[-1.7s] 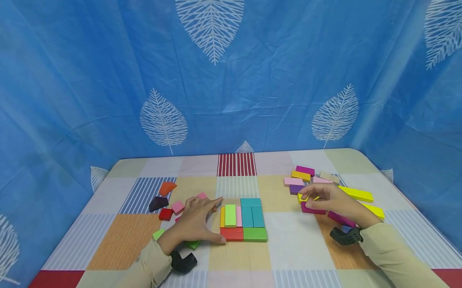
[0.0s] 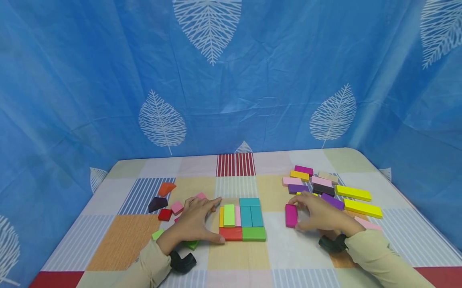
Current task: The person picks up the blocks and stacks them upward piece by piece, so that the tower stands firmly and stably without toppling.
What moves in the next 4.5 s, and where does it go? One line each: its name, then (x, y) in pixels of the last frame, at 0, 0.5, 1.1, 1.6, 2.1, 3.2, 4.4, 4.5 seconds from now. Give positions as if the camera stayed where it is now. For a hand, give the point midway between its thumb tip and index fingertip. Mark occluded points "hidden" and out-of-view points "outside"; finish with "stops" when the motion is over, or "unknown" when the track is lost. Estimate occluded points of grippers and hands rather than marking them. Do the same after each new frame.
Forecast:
magenta block: (291, 215) (271, 212) (257, 213) (252, 215) stops
right hand: (294, 219) (274, 216) (260, 216) (254, 217) (257, 212) (344, 180) (369, 196) (372, 194)

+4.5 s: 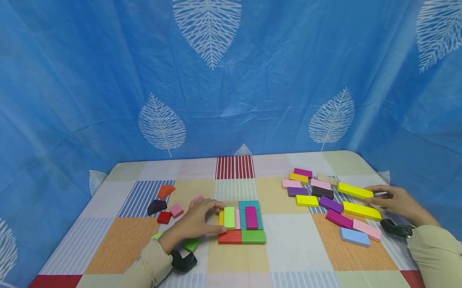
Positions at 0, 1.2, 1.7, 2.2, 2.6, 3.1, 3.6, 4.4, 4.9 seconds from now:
long yellow block: (355, 191) (315, 185) (289, 194) (263, 199) (245, 204) (239, 209) stops
right hand: (371, 196) (329, 189) (303, 197) (276, 201) (257, 205) (251, 210) (252, 211) (286, 205) (322, 200)

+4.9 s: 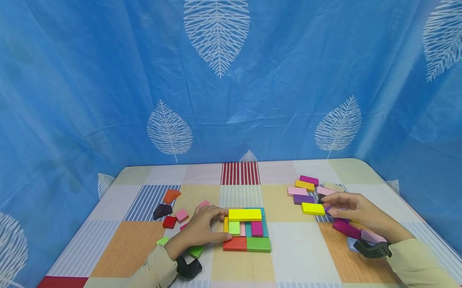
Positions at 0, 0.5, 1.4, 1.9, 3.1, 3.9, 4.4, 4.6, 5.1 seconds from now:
long yellow block: (371, 222) (371, 222) (371, 219) (361, 211) (298, 211) (263, 221) (250, 224) (248, 224) (245, 225)
right hand: (328, 207) (368, 206) (377, 221) (368, 215) (304, 215) (269, 224) (256, 227) (253, 229) (251, 229)

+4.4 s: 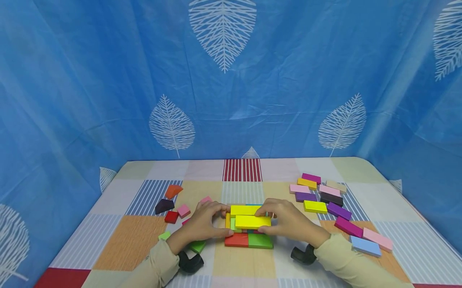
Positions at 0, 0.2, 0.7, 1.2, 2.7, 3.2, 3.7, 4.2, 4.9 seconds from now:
short yellow block: (315, 206) (315, 206) (315, 206) (315, 206) (315, 206) (315, 206) (313, 208) (298, 220) (287, 216)
right hand: (258, 225) (255, 226) (254, 226) (262, 217) (266, 214) (305, 201) (317, 208) (302, 223) (290, 220)

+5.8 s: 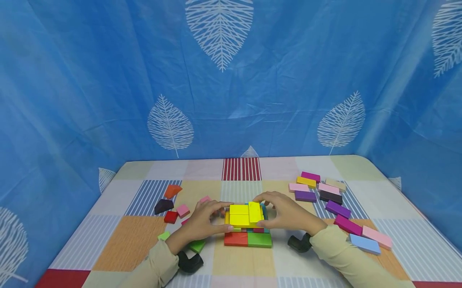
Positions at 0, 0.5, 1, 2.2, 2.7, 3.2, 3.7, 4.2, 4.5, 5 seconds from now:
short yellow block: (255, 212) (244, 212) stops
purple block: (305, 196) (305, 196) (305, 196) (305, 196) (294, 208) (281, 204) (263, 211) (254, 213) stops
right hand: (257, 214) (247, 215) (247, 212) (310, 198) (296, 212) (283, 208) (264, 212) (256, 215) (255, 214) (276, 194)

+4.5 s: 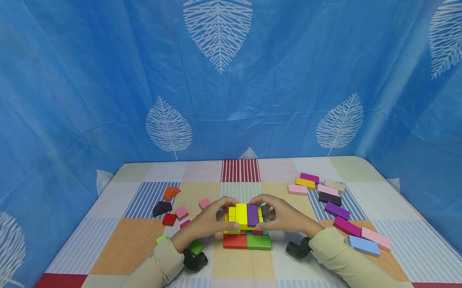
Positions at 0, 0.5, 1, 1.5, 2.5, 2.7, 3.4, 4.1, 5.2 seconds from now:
light pink block: (297, 190) (297, 190) (297, 190) (290, 193) (256, 197) (253, 201) (247, 206) stops
right hand: (254, 216) (275, 196) (303, 191) (298, 196) (265, 199) (261, 202) (256, 207) (282, 187) (309, 190)

